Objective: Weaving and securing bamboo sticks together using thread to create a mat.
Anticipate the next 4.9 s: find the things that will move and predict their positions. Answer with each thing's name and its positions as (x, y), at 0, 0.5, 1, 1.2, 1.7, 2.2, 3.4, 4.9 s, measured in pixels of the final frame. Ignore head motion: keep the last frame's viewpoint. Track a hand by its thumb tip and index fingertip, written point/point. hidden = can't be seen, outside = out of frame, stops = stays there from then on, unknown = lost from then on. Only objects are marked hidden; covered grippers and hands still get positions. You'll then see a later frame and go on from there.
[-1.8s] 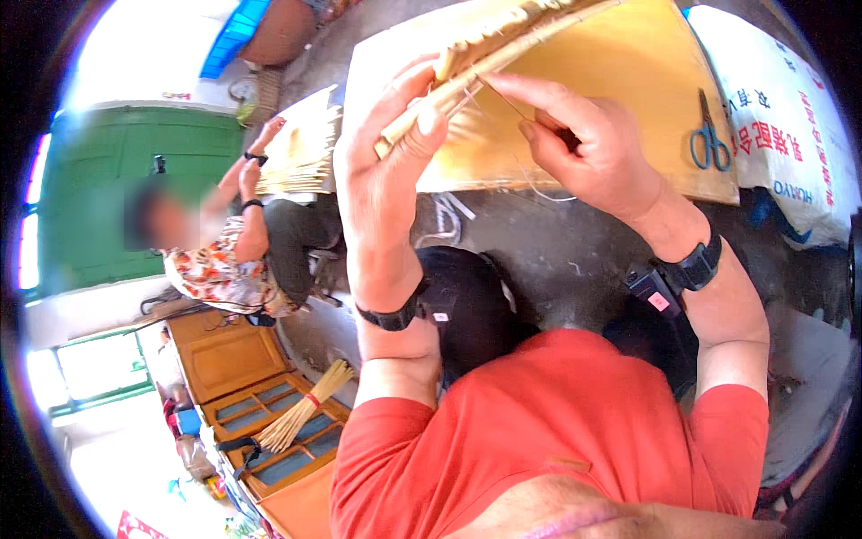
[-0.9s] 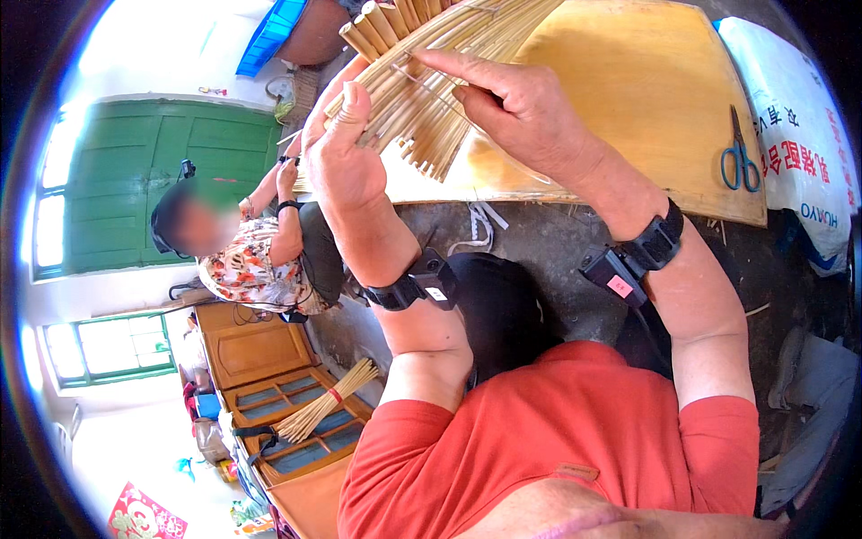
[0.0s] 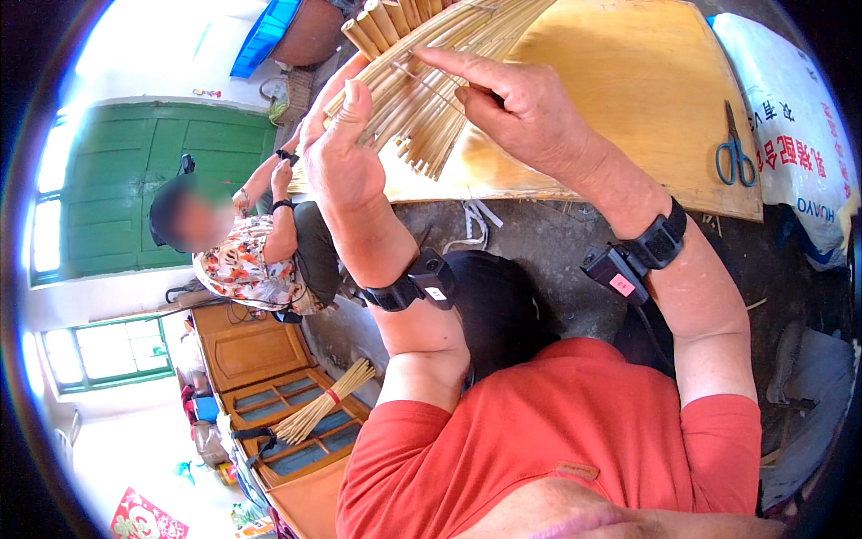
woven bamboo stick mat: (431, 67) (441, 69) (551, 115) (558, 156) (565, 164) (567, 158) (564, 166) (553, 145)
needle with white thread: (434, 92) (468, 98) (587, 206) hidden hidden hidden hidden hidden
left hand: (349, 75)/(364, 53) (399, 81)/(386, 53) (578, 212)/(551, 148) (595, 252)/(579, 188) (607, 255)/(598, 196) (612, 247)/(605, 194) (606, 255)/(600, 207) (528, 229)/(527, 210)
right hand: (461, 95)/(419, 56) (488, 89)/(450, 61) (593, 194)/(580, 176) (609, 225)/(601, 221) (620, 224)/(613, 217) (626, 215)/(619, 206) (626, 217)/(623, 196) (606, 198)/(607, 186)

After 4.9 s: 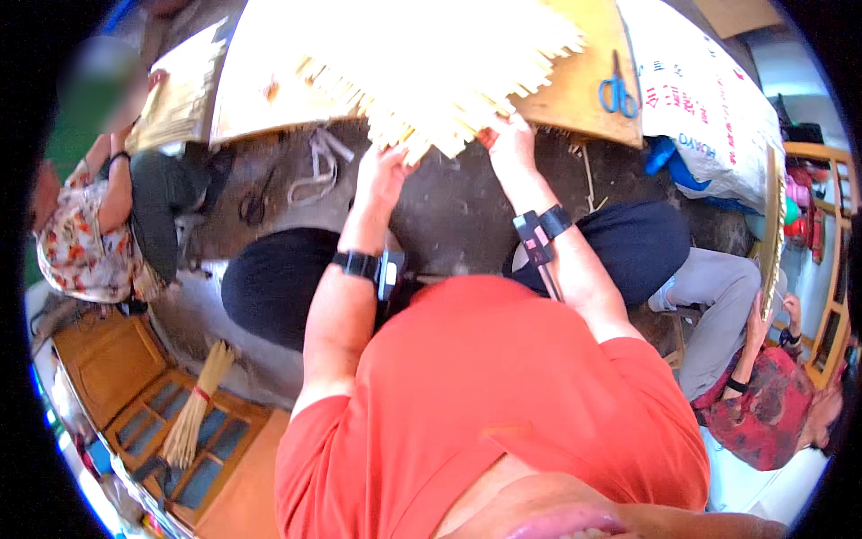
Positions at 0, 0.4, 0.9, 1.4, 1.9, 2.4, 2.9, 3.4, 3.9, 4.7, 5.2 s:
woven bamboo stick mat: (438, 61) (457, 75) (454, 70) (448, 71) (454, 69) (456, 65) (452, 67) (459, 71) (465, 70) (455, 76) (455, 76)
needle with white thread: hidden hidden hidden hidden hidden (430, 130) (417, 126) (404, 111) (405, 108) (497, 161) (496, 158)
left hand: (402, 145)/(400, 128) (366, 135)/(368, 139) (425, 137)/(419, 123) (417, 132)/(408, 118) (421, 132)/(420, 121) (419, 129)/(422, 126) (420, 126)/(423, 124) (418, 122)/(422, 129) (416, 127)/(422, 129) (454, 161)/(453, 160) (313, 105)/(321, 107)
right hand: (489, 113)/(491, 103) (474, 129)/(474, 140) (422, 133)/(422, 126) (414, 61)/(409, 74) (473, 41)/(460, 17) (426, 131)/(432, 131) (413, 114)/(414, 120) (395, 92)/(400, 103) (397, 85)/(400, 99) (511, 170)/(515, 179) (547, 186)/(548, 184)

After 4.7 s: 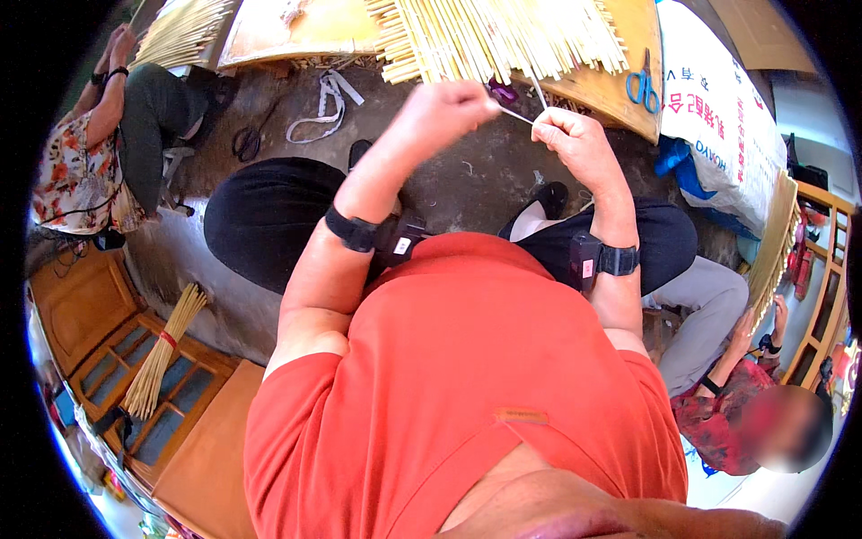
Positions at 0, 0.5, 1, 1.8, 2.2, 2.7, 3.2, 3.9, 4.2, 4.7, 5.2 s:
woven bamboo stick mat: (498, 30) (498, 30) (497, 35) (490, 49) (495, 49) (496, 51) (513, 46) (519, 47) (518, 50) (510, 56) (496, 45)
needle with white thread: (525, 117) (513, 125) (604, 95) (510, 77) (460, 74) (457, 77) hidden hidden hidden hidden hidden
left hand: (483, 108)/(481, 108) (346, 35)/(353, 37) outside (437, 83)/(438, 77) (442, 85)/(438, 75) (439, 84)/(440, 73) (405, 80)/(418, 76) (410, 80)/(417, 75) (410, 81)/(419, 76) (406, 82)/(416, 78) (443, 79)/(452, 73)
right hand: (538, 129)/(538, 139) (559, 161)/(560, 160) (640, 125)/(641, 129) (487, 1)/(490, 5) (467, 80)/(458, 69) (467, 81)/(457, 74) (466, 61)/(465, 64) (451, 58)/(455, 59) (452, 66)/(458, 69) (437, 76)/(441, 63) (494, 80)/(490, 58)

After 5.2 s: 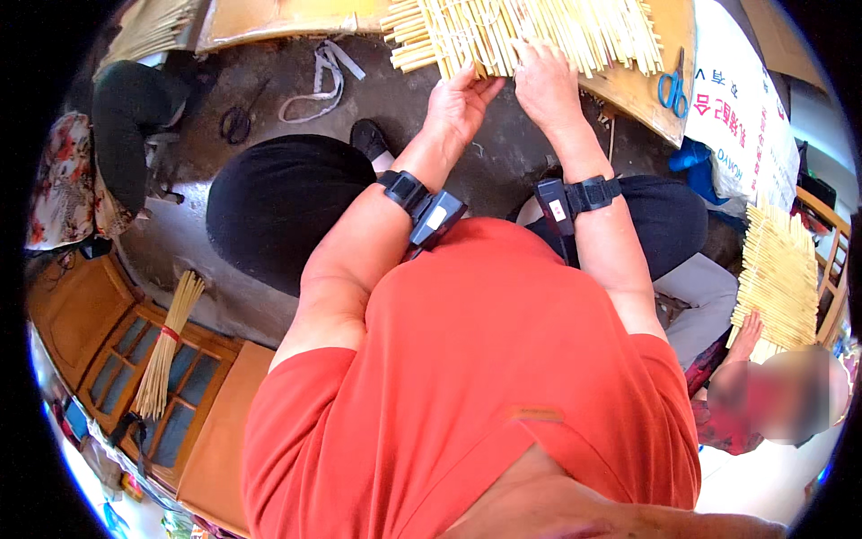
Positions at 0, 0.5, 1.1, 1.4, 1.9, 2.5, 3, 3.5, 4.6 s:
woven bamboo stick mat: (525, 24) outside outside (512, 37) (462, 56) (473, 64) (470, 57) (481, 61) (518, 55)
needle with white thread: hidden hidden hidden hidden hidden hidden hidden (567, 111) (532, 110)
left hand: (464, 58)/(472, 50) (360, 8)/outside (613, 106)/(671, 107) (556, 148)/(582, 141) (514, 131)/(517, 142) (520, 110)/(520, 101) (523, 103)/(514, 95) (509, 92)/(498, 83) (507, 88)/(503, 80)
right hand: (521, 64)/(517, 39) (445, 56)/(438, 19) (723, 167)/(714, 130) (630, 138)/(602, 102) (563, 124)/(547, 114) (608, 137)/(613, 126) (535, 125)/(543, 124) (582, 106)/(577, 114) (534, 114)/(542, 111)

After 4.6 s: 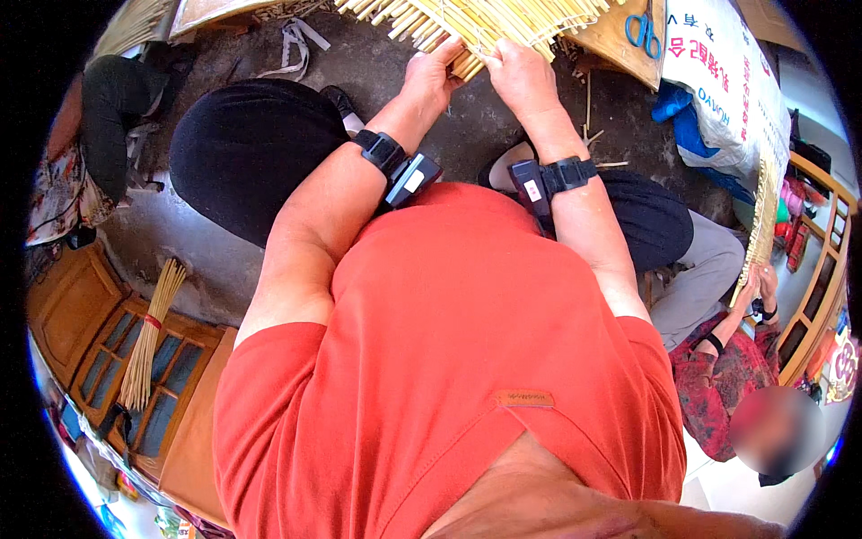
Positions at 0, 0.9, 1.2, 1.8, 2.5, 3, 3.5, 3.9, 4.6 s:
woven bamboo stick mat: (478, 19) outside outside outside outside outside outside outside outside
needle with white thread: (485, 57) (483, 36) (483, 28) hidden hidden hidden outside outside outside
left hand: (457, 39)/(455, 34) (455, 56)/(453, 65) (458, 55)/(447, 42) (506, 9)/outside (501, 18)/outside (501, 6)/outside (420, 7)/(414, 23) (463, 1)/(464, 5) (466, 3)/(466, 5)
right hand: (486, 60)/(496, 57) (498, 12)/(487, 16) (525, 9)/(514, 16) outside outside outside outside outside outside

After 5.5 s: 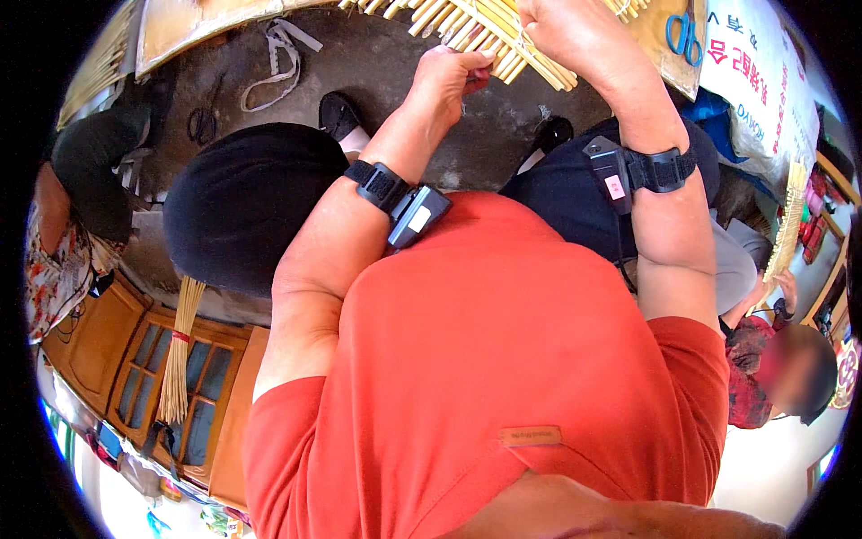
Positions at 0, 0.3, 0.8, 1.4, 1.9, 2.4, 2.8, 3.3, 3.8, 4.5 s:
woven bamboo stick mat: (492, 22) (488, 22) (487, 22) outside outside outside outside outside (572, 8) (539, 68)
needle with white thread: (520, 35) (519, 37) (514, 43) (517, 37) (650, 1) hidden hidden hidden hidden hidden
left hand: (488, 52)/(490, 55) (494, 58)/(488, 61) (493, 56)/(489, 61) (493, 54)/(494, 45) (604, 16)/outside (608, 85)/(650, 57) (568, 80)/(607, 56) (563, 70)/(601, 54) (557, 133)/(593, 120) (471, 179)/(498, 160)
right hand: (542, 24)/(539, 24) (541, 24)/(542, 24) (532, 26)/(535, 24) (519, 20)/(522, 5) outside (576, 22)/outside (570, 24)/(563, 3) (594, 26)/(587, 6) (569, 90)/(577, 55) (505, 125)/(509, 92)

